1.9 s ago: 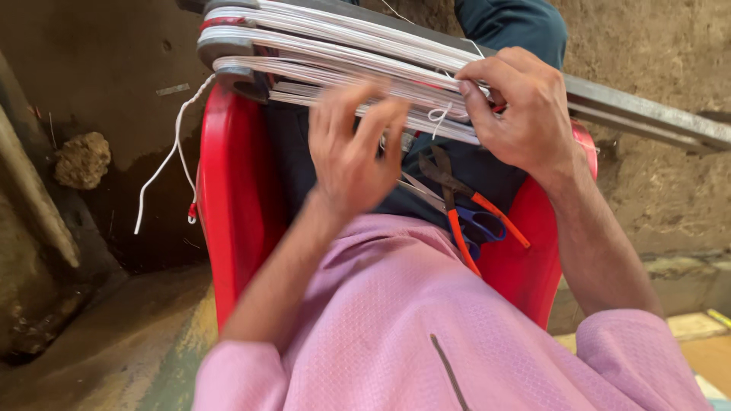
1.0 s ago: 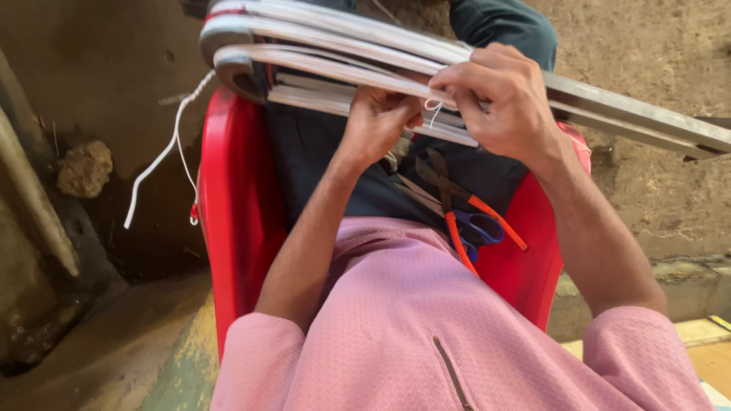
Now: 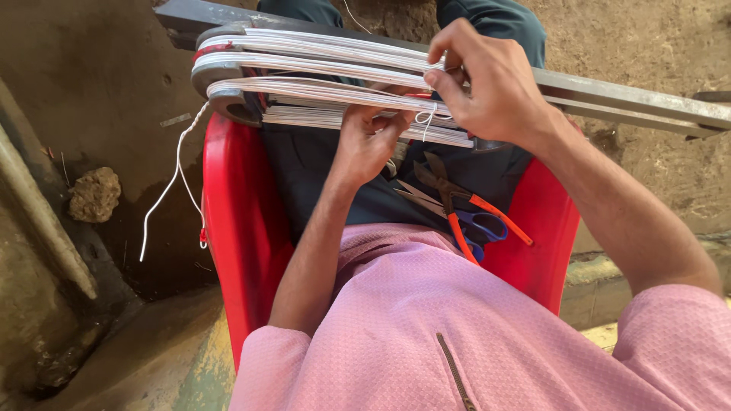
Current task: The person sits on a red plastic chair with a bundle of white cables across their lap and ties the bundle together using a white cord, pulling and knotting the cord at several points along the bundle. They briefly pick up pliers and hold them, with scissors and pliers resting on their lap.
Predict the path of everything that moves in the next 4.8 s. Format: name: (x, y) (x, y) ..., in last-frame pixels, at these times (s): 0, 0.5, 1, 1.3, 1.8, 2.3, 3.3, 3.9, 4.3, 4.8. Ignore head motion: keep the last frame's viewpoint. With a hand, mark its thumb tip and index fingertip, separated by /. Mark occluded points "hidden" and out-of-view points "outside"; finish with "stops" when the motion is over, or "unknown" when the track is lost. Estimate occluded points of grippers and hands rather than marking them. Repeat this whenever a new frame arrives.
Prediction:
white cable bundle on metal winding frame: (348, 80) (349, 81) (351, 82) (352, 82) (357, 90) (371, 89) stops
white tying cord: (436, 64) (427, 76) (431, 79) (425, 90) (433, 72) (442, 54) (439, 53) (449, 46) outside outside
left hand: (411, 112)/(418, 88) (399, 93)/(405, 77) (413, 102)/(407, 80) (411, 100)/(415, 83) (393, 127)/(400, 105) (421, 96)/(424, 71) (425, 74)/(421, 69) (413, 30)/(413, 26) outside (433, 36)/(430, 6)
right hand: (434, 76)/(441, 61) (430, 93)/(431, 79) (425, 98)/(428, 83) (435, 96)/(427, 84) (431, 118)/(418, 94) (425, 89)/(425, 75) (454, 49)/(452, 59) (480, 28)/(481, 48) (428, 4)/(427, 21) outside

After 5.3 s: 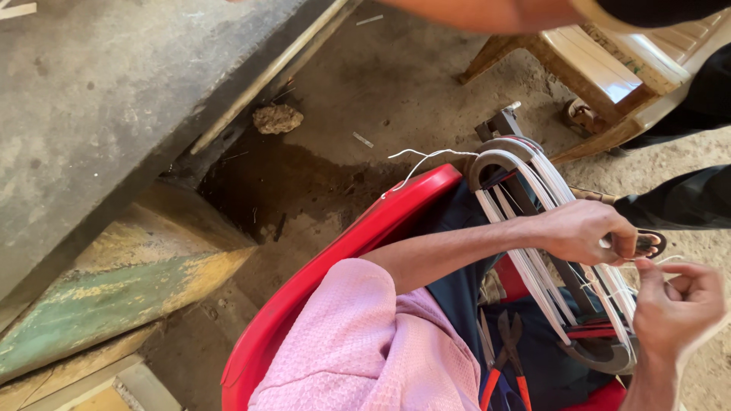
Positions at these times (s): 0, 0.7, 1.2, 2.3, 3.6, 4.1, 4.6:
white tying cord: (651, 260) (615, 275) (618, 271) (596, 256) (602, 286) (596, 273) (591, 262)
left hand: (616, 265)/(624, 257) (604, 280)/(619, 259) (617, 266)/(622, 259) (623, 219)/(613, 224) (624, 242)/(613, 246) (600, 266)/(589, 260) (588, 255)/(578, 256)
right hand: (640, 263)/(660, 272) (628, 274)/(617, 275) (625, 271)/(616, 280) (589, 308)/(610, 291) (594, 322)/(586, 304) (611, 289)/(616, 276) (585, 278)/(596, 276)

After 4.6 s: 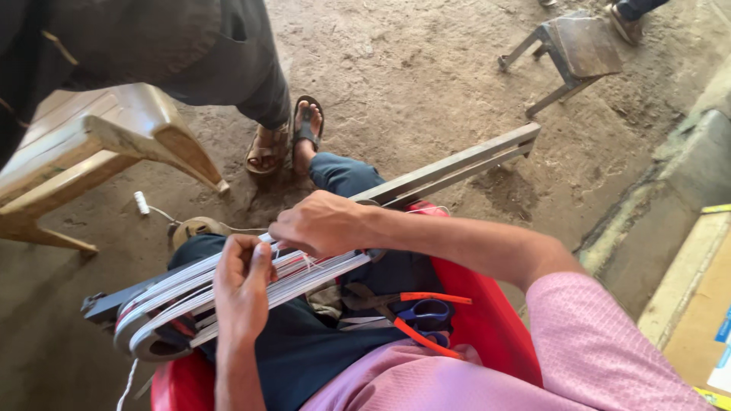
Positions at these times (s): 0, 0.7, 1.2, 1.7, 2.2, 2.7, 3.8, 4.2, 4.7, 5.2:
white tying cord: (272, 242) (271, 236) (271, 232) (274, 236) (275, 240) (279, 238) (292, 255) (293, 258) (296, 249) (294, 256)
left hand: (264, 246)/(266, 253) (274, 236)/(273, 244) (247, 228)/(234, 224) (274, 251)/(265, 248) (273, 251)/(261, 250) (272, 247)/(261, 244) (265, 237)/(254, 238) (265, 237)/(256, 239) (266, 243)/(261, 242) (262, 233)/(259, 239)
right hand: (288, 250)/(288, 238) (288, 247)/(278, 251) (285, 240)/(286, 239) (287, 238)/(289, 236) (288, 237)/(284, 229) (285, 234)/(285, 233) (314, 276)/(323, 269) (320, 282)/(327, 278) (321, 256)/(326, 248) (325, 286)/(331, 282)

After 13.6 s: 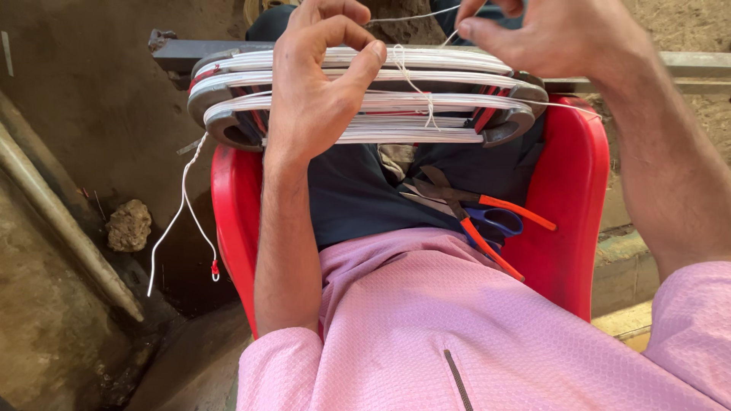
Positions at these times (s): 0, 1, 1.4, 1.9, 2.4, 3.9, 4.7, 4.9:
white cable bundle on metal winding frame: (371, 94) (352, 85) (352, 86) (352, 88) (350, 89) (345, 95) stops
white tying cord: (413, 34) (428, 11) (431, 26) (429, 27) (431, 31) (423, 52) (425, 56) (429, 47)
left hand: (378, 51)/(370, 51) (418, 109)/(420, 95) (439, 98)/(435, 82) (434, 99)/(438, 89) (428, 112)/(428, 96) (418, 93)/(421, 83) (405, 97)/(404, 72) (418, 98)/(422, 74)
right hand: (463, 35)/(470, 21) (445, 51)/(443, 46) (453, 56)/(443, 52) (447, 58)/(442, 53) (463, 88)/(438, 77) (441, 64)/(442, 56) (438, 88)/(440, 79) (440, 87)/(443, 81)

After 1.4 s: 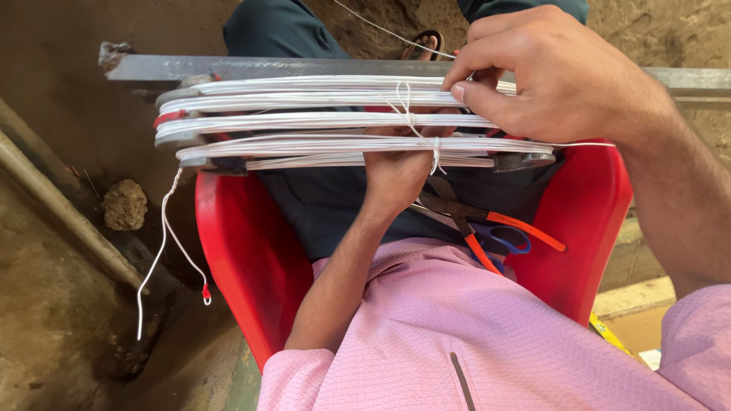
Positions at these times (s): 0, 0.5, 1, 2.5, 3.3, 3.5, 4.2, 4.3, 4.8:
white cable bundle on metal winding frame: (348, 120) (349, 121) (347, 121) (340, 129) (340, 137) (341, 137) (345, 130) (348, 130) (352, 121)
white tying cord: (443, 55) (441, 57) (443, 65) (433, 88) (435, 93) (440, 84) (444, 90) (439, 86) (413, 81)
left hand: (448, 126)/(445, 106) (442, 126)/(447, 114) (435, 134)/(436, 117) (425, 114)/(429, 102) (409, 125)/(409, 93) (424, 127)/(430, 100) (428, 126)/(438, 120) (430, 125)/(437, 112) (436, 126)/(442, 95)
right hand: (467, 94)/(455, 85) (460, 97)/(454, 87) (477, 133)/(448, 120) (453, 105)/(455, 93) (447, 131)/(450, 120) (449, 130)/(454, 122) (473, 131)/(451, 130) (471, 128)/(444, 126) (456, 92)/(447, 88)

